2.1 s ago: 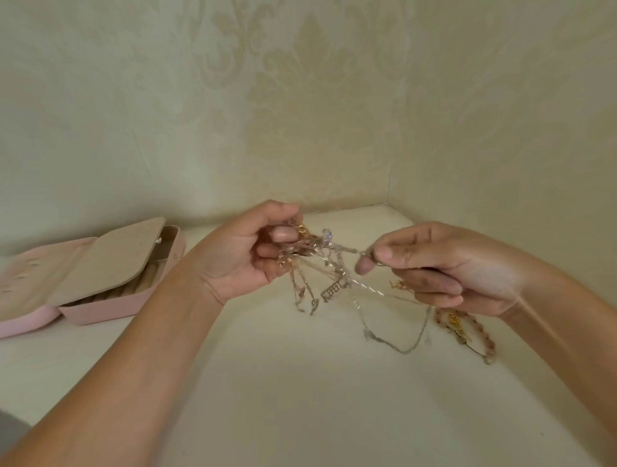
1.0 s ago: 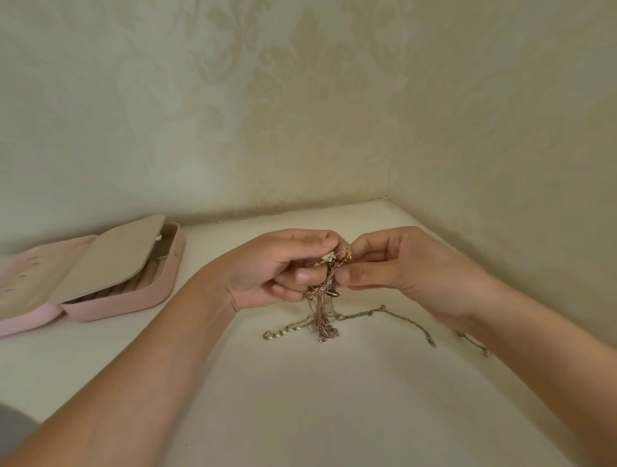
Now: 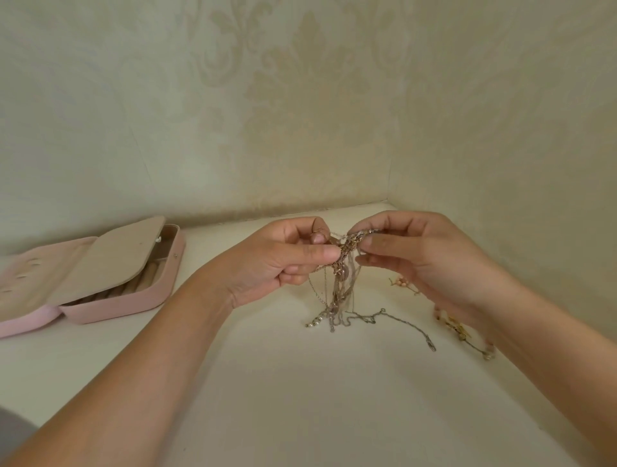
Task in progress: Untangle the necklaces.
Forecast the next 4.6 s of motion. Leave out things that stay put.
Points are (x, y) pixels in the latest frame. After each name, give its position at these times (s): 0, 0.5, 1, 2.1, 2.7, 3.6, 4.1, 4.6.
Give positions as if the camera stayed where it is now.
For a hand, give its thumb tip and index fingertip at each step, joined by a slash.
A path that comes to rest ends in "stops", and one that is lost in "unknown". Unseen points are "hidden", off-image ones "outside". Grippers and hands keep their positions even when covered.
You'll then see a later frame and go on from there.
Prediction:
tangled bunch of necklaces: (341, 270) (360, 241) (341, 238) (350, 283) (359, 277) (349, 280) (351, 280) (354, 282)
thin silver chain: (397, 319) (397, 319) (391, 321) (403, 329) stops
necklace with rectangular pendant: hidden hidden hidden (379, 297) (390, 292) (384, 305) (378, 307) (384, 304)
left hand: (343, 259)/(313, 247) (326, 238)/(295, 231) (314, 208)/(322, 217) (347, 240)/(340, 249) (346, 213)/(342, 243) (354, 235)/(360, 231) (354, 235)/(360, 235) (347, 233)/(361, 242)
right hand: (356, 246)/(348, 241) (384, 214)/(376, 215) (377, 223)/(363, 213) (337, 251)/(353, 253) (346, 230)/(352, 234) (356, 241)/(354, 249) (358, 237)/(353, 247) (363, 239)/(358, 248)

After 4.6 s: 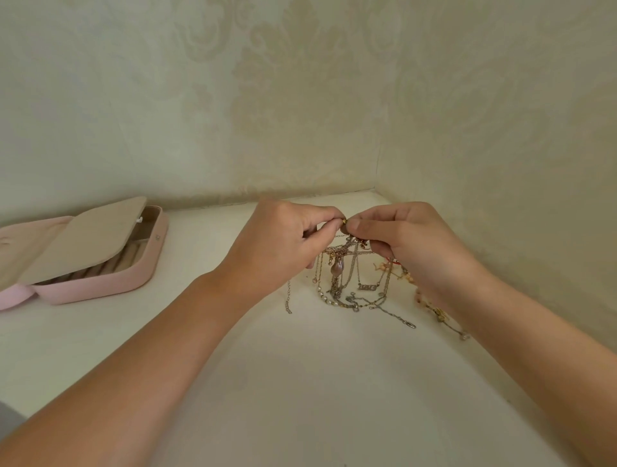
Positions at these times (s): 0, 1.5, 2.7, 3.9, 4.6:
tangled bunch of necklaces: (339, 265) (345, 277) (306, 230) (295, 219) (314, 250)
thin silver chain: (388, 312) (391, 313) (379, 302) (316, 296) hidden
necklace with rectangular pendant: (367, 287) (382, 285) (356, 253) hidden hidden
left hand: (334, 216)/(347, 226) (332, 245)/(337, 235) (312, 184)/(310, 200) (298, 185)/(299, 194) (331, 198)/(337, 218)
right hand: (350, 223)/(344, 232) (341, 231)/(343, 241) (370, 196)/(360, 207) (391, 179)/(404, 198) (343, 223)/(332, 233)

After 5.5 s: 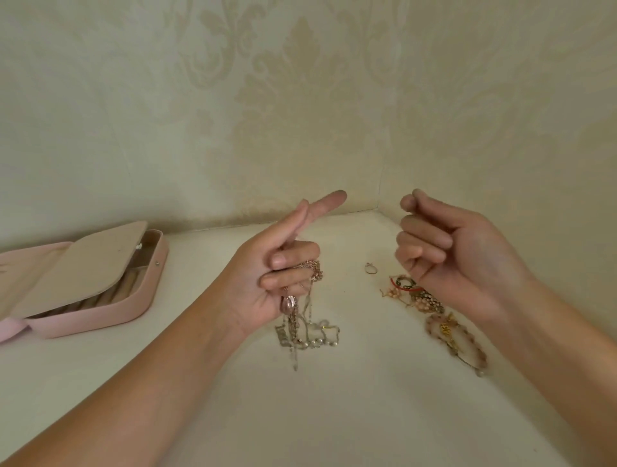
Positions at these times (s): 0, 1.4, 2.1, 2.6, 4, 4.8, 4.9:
tangled bunch of necklaces: (300, 299) (392, 299) (411, 308) (390, 307) (341, 300) (365, 299) (374, 305)
thin silver chain: hidden (342, 292) (281, 255) (255, 270) (294, 304) (362, 262) (358, 264)
left hand: (307, 205)/(347, 198) (310, 225)/(306, 247) (198, 230)/(194, 245) (355, 289)/(367, 281) (350, 248)/(349, 259) (340, 268)/(340, 270) (338, 266)/(335, 265)
right hand: (408, 194)/(409, 206) (399, 222)/(381, 239) (366, 266)/(372, 266) (349, 270)/(343, 266) (341, 261)/(339, 261) (381, 247)/(381, 239) (380, 243)/(371, 235)

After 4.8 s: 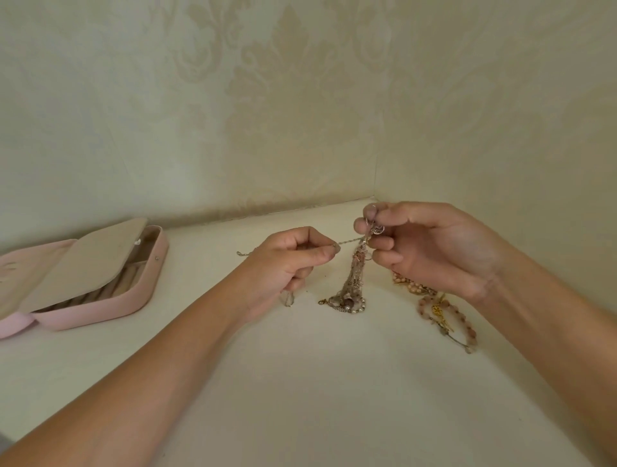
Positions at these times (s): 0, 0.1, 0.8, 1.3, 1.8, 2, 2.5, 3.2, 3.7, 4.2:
tangled bunch of necklaces: (354, 281) (364, 287) (375, 285) (365, 288) (350, 281) (326, 300) (325, 311) (305, 270) (310, 286) (310, 280)
thin silver chain: (342, 243) (339, 244) (256, 272) (229, 260) stops
left hand: (333, 254)/(333, 256) (331, 252)/(327, 251) (245, 234)/(240, 242) (350, 244)/(352, 247) (347, 234)/(349, 241) (356, 237)/(360, 244) (353, 290)/(355, 280) (334, 246)/(328, 260) (346, 240)/(342, 264) (341, 228)/(338, 266)
right hand: (368, 231)/(368, 222) (369, 227)/(360, 220) (359, 222)/(371, 237) (344, 222)/(351, 233) (365, 203)/(359, 217) (369, 196)/(349, 195) (384, 190)/(366, 171) (371, 224)/(366, 220) (331, 266)/(328, 264) (329, 253)/(324, 257)

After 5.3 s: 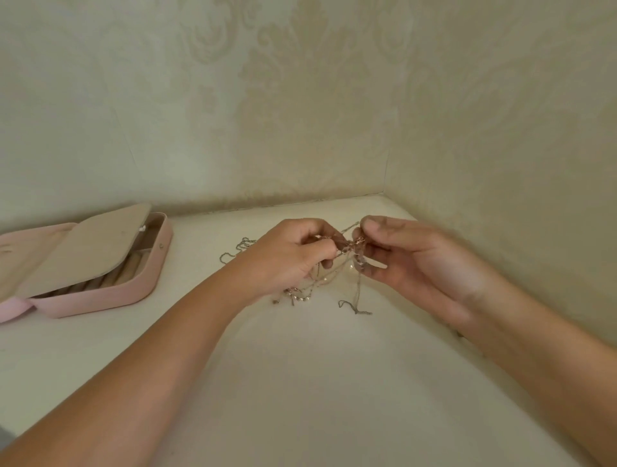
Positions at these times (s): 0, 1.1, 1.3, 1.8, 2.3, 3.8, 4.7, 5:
tangled bunch of necklaces: (333, 265) (322, 276) (332, 279) (351, 301) (347, 325) (380, 427) (379, 402) (381, 377)
necklace with rectangular pendant: hidden hidden hidden (353, 314) (346, 339) (341, 436) (338, 426) (344, 388)
left hand: (338, 251)/(347, 257) (336, 276)/(334, 274) (333, 280)/(330, 279) (345, 269)/(345, 280) (351, 293)/(349, 325) outside/(181, 442) (383, 397)/(362, 361) (380, 349)/(368, 338)
right hand: (363, 229)/(361, 235) (378, 229)/(376, 237) (384, 242)/(388, 249) (348, 297)/(351, 293) (350, 323)/(348, 318) (526, 462)/(505, 380) (373, 351)/(367, 355) (345, 294)/(346, 294)

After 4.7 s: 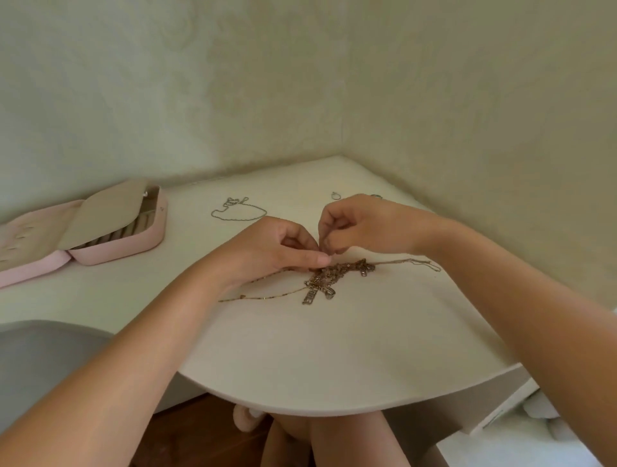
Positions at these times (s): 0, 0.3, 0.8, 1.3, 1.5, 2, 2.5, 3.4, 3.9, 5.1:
tangled bunch of necklaces: (333, 274) (334, 262) (318, 240) (296, 213) (296, 216) (279, 201) (277, 197) (204, 166) (208, 156) (272, 184)
necklace with rectangular pendant: (309, 297) (311, 275) (314, 242) (317, 212) (318, 200) (346, 172) (332, 197) (326, 170) (296, 229) (296, 229)
left hand: (331, 263)/(322, 256) (328, 238)/(324, 241) (322, 220)/(328, 229) (303, 183)/(301, 200) (306, 169)/(292, 192) (293, 191)/(294, 201) (284, 177)/(290, 187) (175, 146)/(177, 157) (195, 113)/(189, 129) (260, 162)/(244, 179)
right hand: (327, 246)/(323, 248) (306, 215)/(307, 214) (308, 182)/(309, 182) (298, 212)/(317, 222) (321, 200)/(319, 212) (375, 121)/(393, 137) (349, 154)/(331, 152) (386, 150)/(382, 167) (352, 221)/(352, 228) (300, 156)/(298, 161)

